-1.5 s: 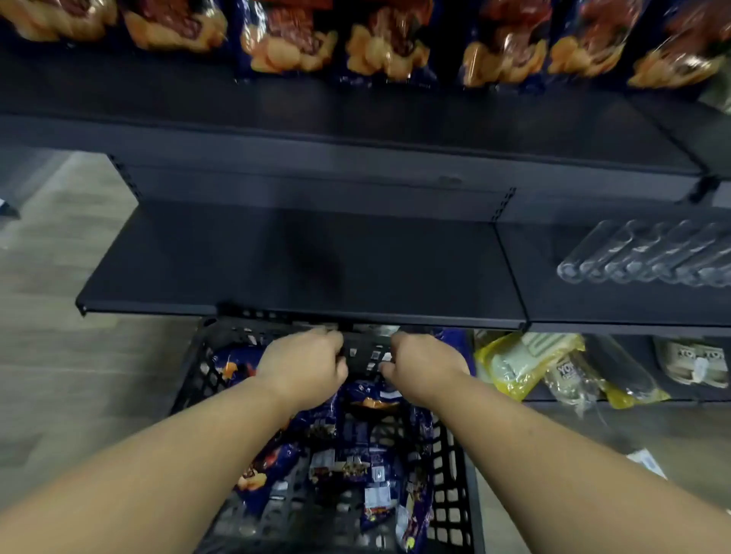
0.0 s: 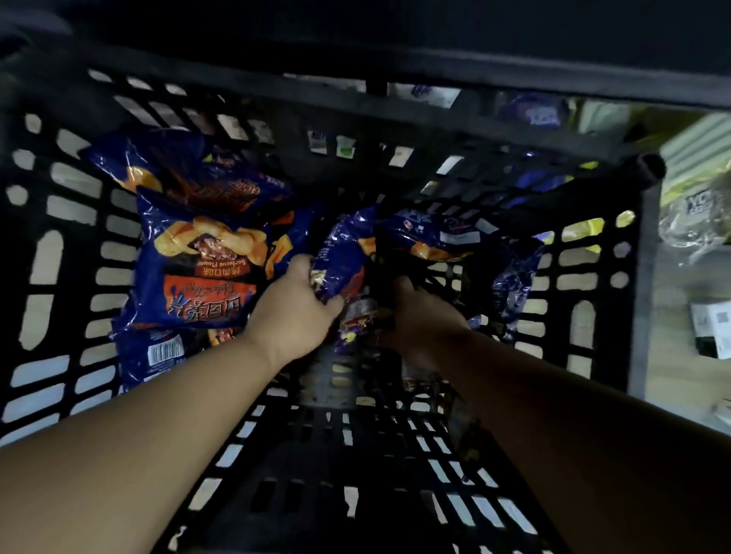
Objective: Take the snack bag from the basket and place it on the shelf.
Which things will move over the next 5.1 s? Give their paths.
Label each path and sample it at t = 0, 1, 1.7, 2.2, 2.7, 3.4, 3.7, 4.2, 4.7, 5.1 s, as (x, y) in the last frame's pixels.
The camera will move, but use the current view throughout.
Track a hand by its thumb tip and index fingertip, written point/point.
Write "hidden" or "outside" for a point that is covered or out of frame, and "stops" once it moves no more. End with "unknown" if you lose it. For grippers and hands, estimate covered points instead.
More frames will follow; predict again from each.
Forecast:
blue chip bag: (343, 260) (286, 298) (328, 345) (333, 351) (324, 351) (514, 129) hidden hidden hidden hidden
blue chip bag: hidden (395, 319) (396, 325) (392, 321) (391, 317) outside hidden hidden hidden hidden
left hand: (341, 290)/(326, 266) (244, 314)/(269, 299) (337, 316)/(334, 293) (317, 345)/(325, 308) (339, 340)/(318, 303) unknown
right hand: (372, 330)/(393, 285) (419, 302)/(418, 309) (382, 319)/(402, 290) (366, 318)/(406, 262) (399, 312)/(405, 274) unknown

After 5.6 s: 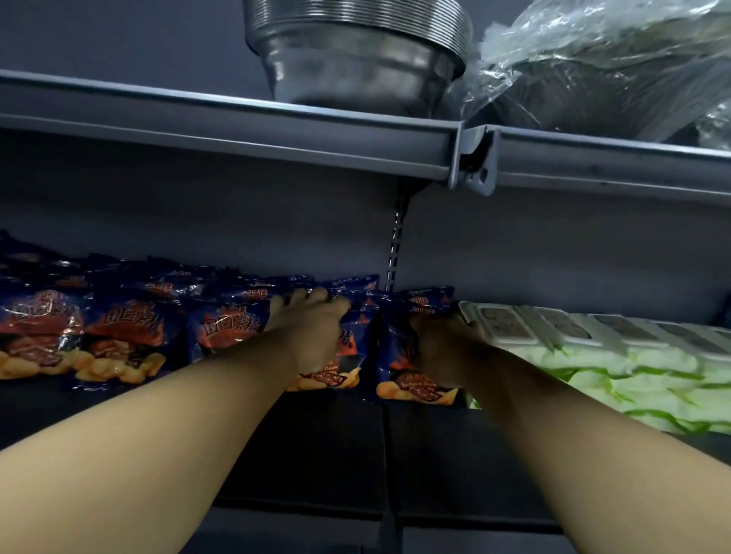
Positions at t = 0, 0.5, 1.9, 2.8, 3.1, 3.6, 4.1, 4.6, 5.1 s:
blue chip bag: (337, 352) (343, 352) (287, 371) (287, 371) (287, 371) hidden hidden hidden hidden
left hand: (330, 337)/(348, 291) (328, 340)/(351, 296) (203, 401)/(220, 331) outside outside outside outside outside outside
right hand: (408, 353)/(399, 323) (408, 342)/(405, 311) (245, 386)/(268, 324) outside outside outside outside outside outside

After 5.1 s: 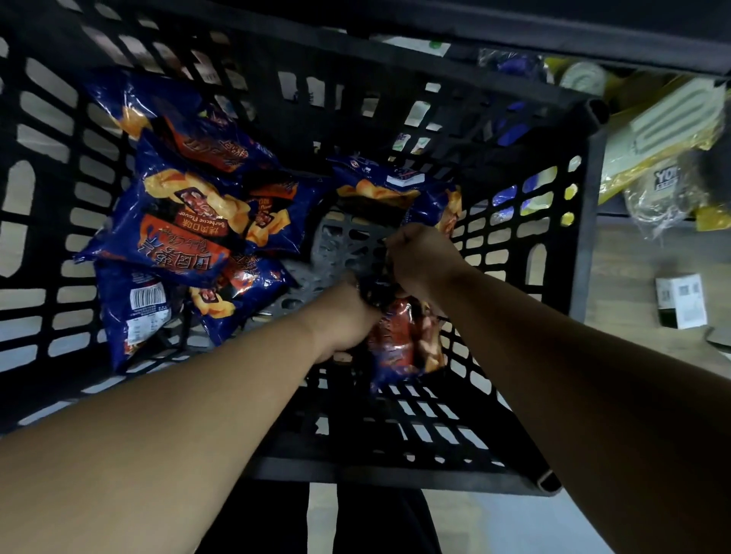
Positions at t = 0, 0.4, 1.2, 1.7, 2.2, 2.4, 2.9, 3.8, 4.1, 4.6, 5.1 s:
blue chip bag: (395, 340) (324, 306) (303, 306) (276, 309) (273, 309) (270, 310) (274, 309) (279, 318) (277, 306) (141, 222) hidden
blue chip bag: (439, 209) (439, 209) (435, 208) (387, 264) (367, 257) (364, 257) (388, 253) (355, 319) (357, 308) (464, 211) hidden
left hand: (387, 309)/(375, 284) (325, 259)/(328, 229) (305, 273)/(332, 242) (285, 269)/(312, 244) (286, 275)/(318, 248) (286, 274)/(315, 245) (311, 264)/(309, 244) (306, 328)/(301, 273) (278, 300)/(294, 274) (302, 191)/(279, 136) unknown
right hand: (393, 248)/(387, 253) (393, 242)/(399, 253) (411, 236)/(451, 214) (368, 310)/(360, 273) (399, 250)/(417, 243) (380, 262)/(393, 286) (386, 240)/(391, 248) (376, 309)/(377, 276) (389, 306)/(379, 264) (440, 225)/(452, 156) unknown

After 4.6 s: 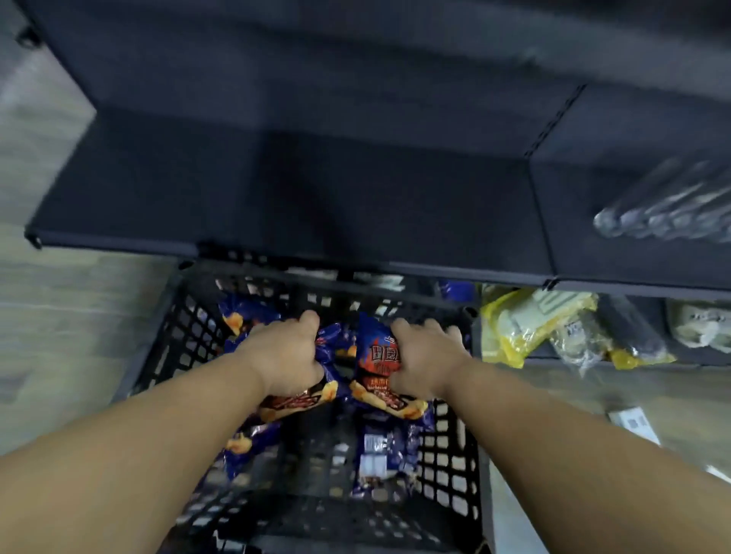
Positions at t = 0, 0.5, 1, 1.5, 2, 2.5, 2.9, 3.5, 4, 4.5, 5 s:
blue chip bag: (303, 379) (337, 233) (293, 101) outside outside outside outside outside outside outside outside
blue chip bag: (385, 371) (477, 242) (514, 105) outside outside outside outside outside outside outside outside
left hand: (322, 358)/(312, 333) (402, 202)/(378, 129) (400, 30)/outside unknown
right hand: (390, 374)/(394, 339) (473, 244)/(511, 184) (515, 68)/outside unknown

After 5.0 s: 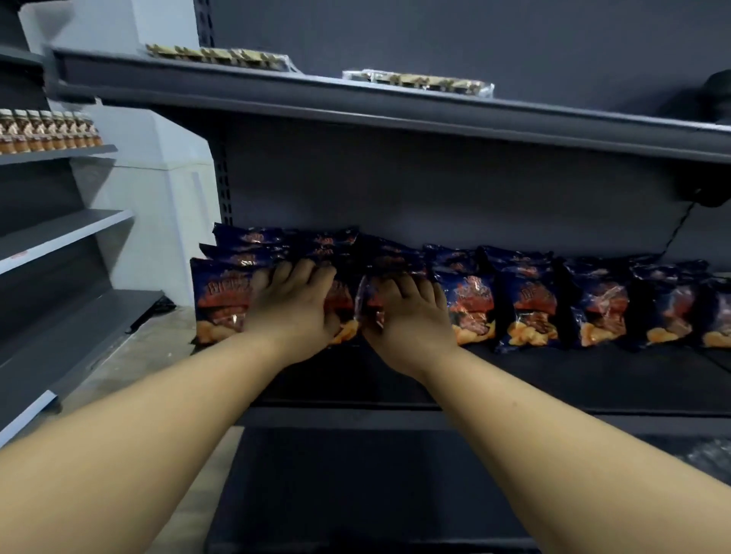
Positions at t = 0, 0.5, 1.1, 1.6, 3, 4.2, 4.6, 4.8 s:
left hand: (341, 304)/(334, 257) (531, 439)/(508, 381) outside/(478, 522) outside outside outside outside outside
right hand: (361, 310)/(376, 271) (555, 418)/(552, 375) (526, 550)/(531, 542) outside outside outside outside outside

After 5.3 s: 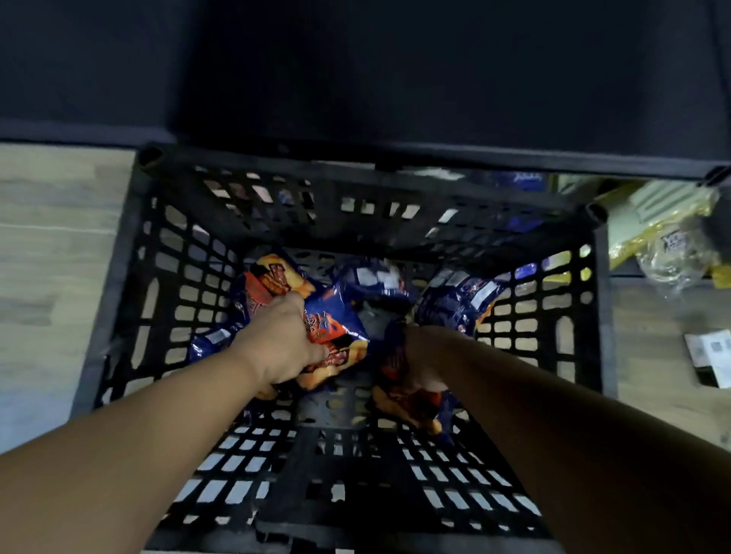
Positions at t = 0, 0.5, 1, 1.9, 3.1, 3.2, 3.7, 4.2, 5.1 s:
blue chip bag: (326, 337) (313, 283) hidden hidden hidden hidden hidden hidden hidden
blue chip bag: (405, 383) (436, 289) hidden hidden hidden hidden hidden hidden hidden
left hand: (329, 349)/(307, 317) (292, 293)/(282, 215) unknown
right hand: (410, 381)/(408, 356) (470, 277)/(441, 222) unknown

